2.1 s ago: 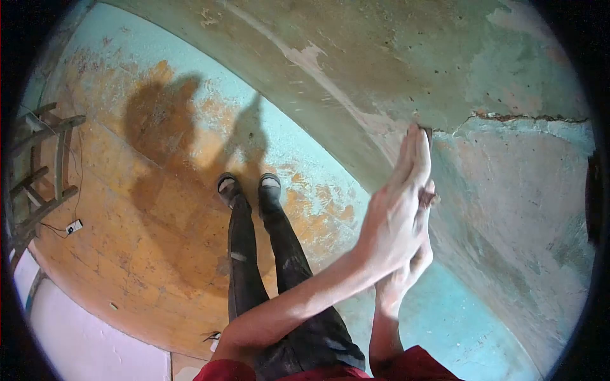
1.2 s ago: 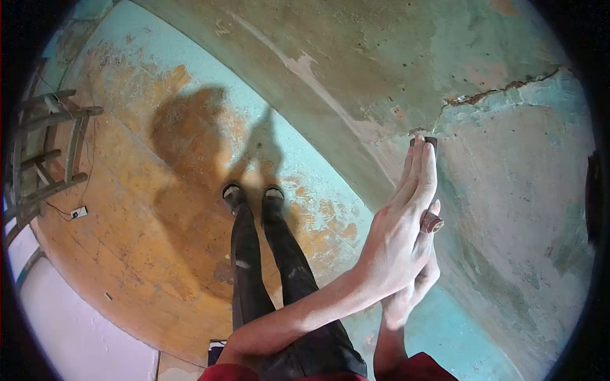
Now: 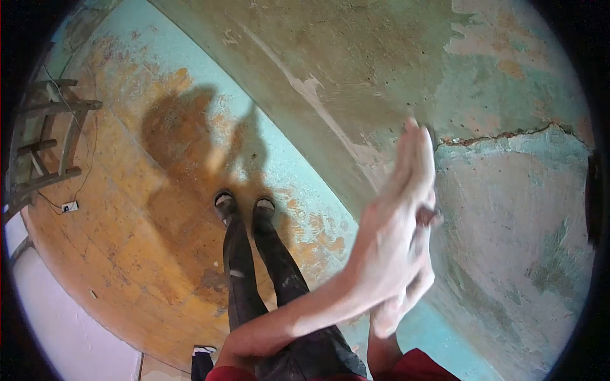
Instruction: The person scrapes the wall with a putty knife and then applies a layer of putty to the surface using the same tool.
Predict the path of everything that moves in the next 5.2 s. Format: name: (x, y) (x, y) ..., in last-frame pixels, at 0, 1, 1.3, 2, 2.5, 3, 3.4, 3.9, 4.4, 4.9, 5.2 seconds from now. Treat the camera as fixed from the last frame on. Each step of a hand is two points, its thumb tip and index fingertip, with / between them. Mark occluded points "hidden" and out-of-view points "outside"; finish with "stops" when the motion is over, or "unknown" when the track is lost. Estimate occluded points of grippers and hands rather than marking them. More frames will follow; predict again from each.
metal putty knife: (428, 181) (434, 146) (433, 139) (456, 166) (459, 129) (452, 53) (483, 110) (448, 95) (430, 82) (423, 108) (416, 85)
folded sandpaper: (428, 217) (438, 182) (440, 170) (450, 225) (454, 173) (468, 94) (490, 194) (448, 147) (442, 124) (423, 138) (408, 107)
left hand: (421, 212)/(414, 126) (423, 187)/(420, 80) (424, 169)/(422, 52) (431, 199)/(461, 99) (432, 167)/(453, 38) (427, 80)/outside (464, 163)/(487, 18) (440, 136)/(440, 21) (411, 120)/outside (417, 128)/(407, 20) (440, 139)/(416, 39)
right hand: (390, 260)/(399, 225) (391, 240)/(404, 193) (386, 230)/(403, 184) (419, 246)/(429, 202) (404, 236)/(417, 180) (409, 189)/(425, 118) (441, 223)/(453, 162) (393, 209)/(413, 157) (376, 207)/(404, 146) (396, 209)/(413, 153) (385, 198)/(406, 137)

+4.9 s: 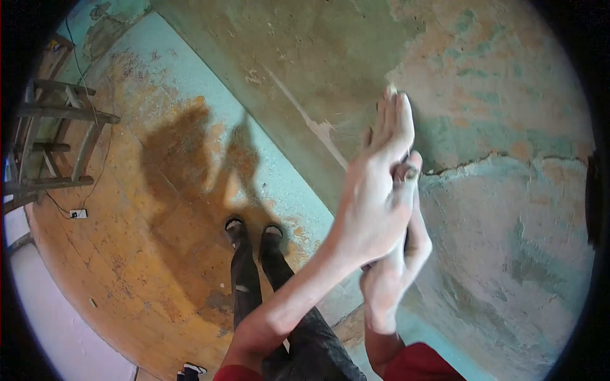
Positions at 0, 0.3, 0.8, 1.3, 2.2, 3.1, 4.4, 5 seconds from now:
metal putty knife: (406, 154) (401, 139) (400, 151) (393, 139) (383, 230) (404, 218) (382, 201) (372, 201)
folded sandpaper: (405, 173) (396, 154) (399, 169) (391, 158) (382, 245) (401, 247) (380, 210) (372, 206)
left hand: (402, 167)/(398, 96) (417, 173)/(403, 107) (402, 163)/(390, 94) (386, 157)/(382, 86) (386, 238)/(381, 198) (404, 232)/(405, 193) (400, 222)/(392, 188) (376, 202)/(365, 170)
right hand: (389, 219)/(401, 183) (381, 212)/(396, 173) (381, 211)/(390, 180) (378, 207)/(377, 176) (385, 261)/(385, 240) (385, 261)/(395, 239) (366, 251)/(374, 227) (360, 242)/(366, 223)

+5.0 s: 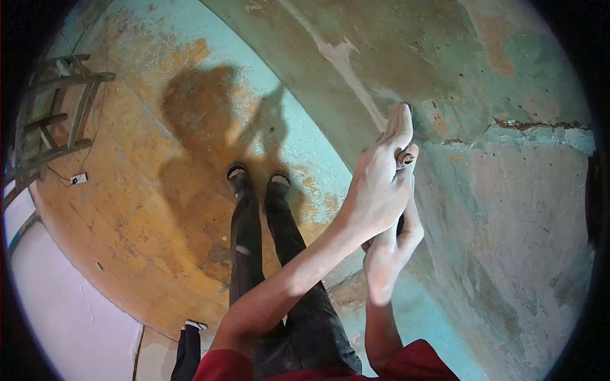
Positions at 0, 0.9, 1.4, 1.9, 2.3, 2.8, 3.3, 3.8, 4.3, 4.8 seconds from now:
metal putty knife: (404, 152) (385, 156) (317, 221) (295, 202) (299, 194) (328, 200) (336, 205) (333, 194) (353, 198) (356, 202)
folded sandpaper: (404, 159) (383, 153) (222, 222) (209, 149) (264, 53) (284, 24) (302, 27) (275, 4) (315, 36) (339, 60)
left hand: (411, 153)/(397, 108) (387, 153)/(384, 121) (212, 201)/(222, 206) (197, 122)/(214, 118) (251, 29)/(260, 33) (268, 11)/(268, 9) (293, 17)/(288, 15) (276, 1)/outside (310, 35)/(303, 36) (335, 58)/(334, 55)
right hand: (383, 207)/(393, 181) (365, 196)/(367, 180) (320, 243)/(321, 224) (294, 219)/(297, 203) (300, 210)/(305, 198) (325, 209)/(332, 201) (327, 203)/(332, 196) (332, 202)/(336, 196) (344, 197)/(347, 190) (347, 202)/(349, 193)

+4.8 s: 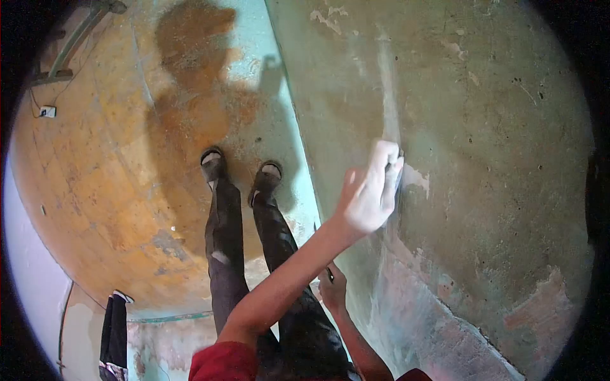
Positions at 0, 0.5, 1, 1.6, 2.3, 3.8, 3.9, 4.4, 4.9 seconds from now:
metal putty knife: (328, 269) (320, 272) (317, 256) (315, 255) (318, 256) (318, 260) (320, 262) (312, 256) (311, 269)
folded sandpaper: (397, 171) (394, 151) (386, 74) (393, 107) (385, 43) (391, 75) (392, 114) (381, 27) (394, 135)
left hand: (395, 166)/(395, 161) (396, 143)/(392, 137) (390, 79)/(381, 74) (391, 92)/(381, 86) (382, 31)/(368, 27) (386, 63)/(375, 46) (386, 117)/(379, 94) (376, 18)/(363, 12) (391, 128)/(380, 121)
right hand: (320, 267)/(323, 256) (313, 271)/(316, 258) (316, 276)/(319, 264) (313, 271)/(316, 258) (320, 271)/(320, 260) (317, 276)/(320, 264) (317, 273)/(320, 261) (312, 271)/(315, 259) (306, 272)/(309, 257)

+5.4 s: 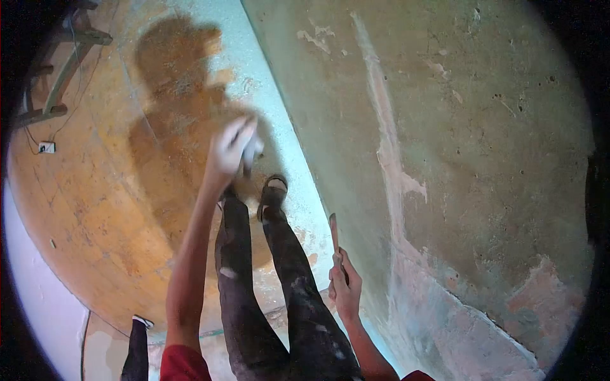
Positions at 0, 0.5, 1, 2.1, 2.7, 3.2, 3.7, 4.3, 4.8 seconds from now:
metal putty knife: (336, 248) (383, 211) (383, 161) (370, 131) (374, 122) (365, 118) (353, 84) (346, 70) (360, 96)
folded sandpaper: (250, 150) (328, 214) (377, 163) (361, 122) (359, 115) (350, 114) (341, 74) (335, 60) (347, 84)
left hand: (250, 128)/(256, 131) (354, 209)/(348, 180) (385, 167)/(377, 137) (376, 142)/(368, 97) (376, 133)/(364, 93) (371, 124)/(366, 79) (354, 94)/(335, 102) (341, 87)/(342, 50) (360, 100)/(342, 108)
right hand: (333, 266)/(336, 251) (375, 242)/(382, 218) (362, 211)/(369, 181) (350, 178)/(359, 149) (350, 170)/(359, 145) (342, 163)/(359, 140) (331, 134)/(341, 110) (324, 124)/(335, 102) (335, 140)/(342, 115)

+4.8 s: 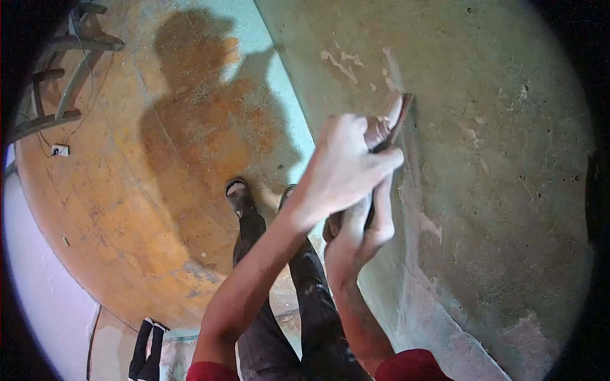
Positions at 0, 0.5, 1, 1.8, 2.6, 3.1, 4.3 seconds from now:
metal putty knife: (389, 143) (376, 106) (392, 132) (383, 116) (374, 107) (401, 166) (396, 241)
folded sandpaper: (376, 130) (365, 92) (382, 135) (370, 104) (365, 92) (391, 167) (387, 251)
left hand: (389, 149)/(370, 155) (367, 116)/(371, 91) (395, 146)/(374, 146) (375, 126)/(373, 80) (367, 124)/(367, 84) (397, 178)/(393, 164) (397, 252)/(397, 207)
right hand: (362, 189)/(369, 158) (343, 158)/(353, 130) (367, 182)/(376, 153) (355, 168)/(371, 141) (346, 162)/(355, 136) (381, 209)/(381, 186) (377, 276)/(371, 264)

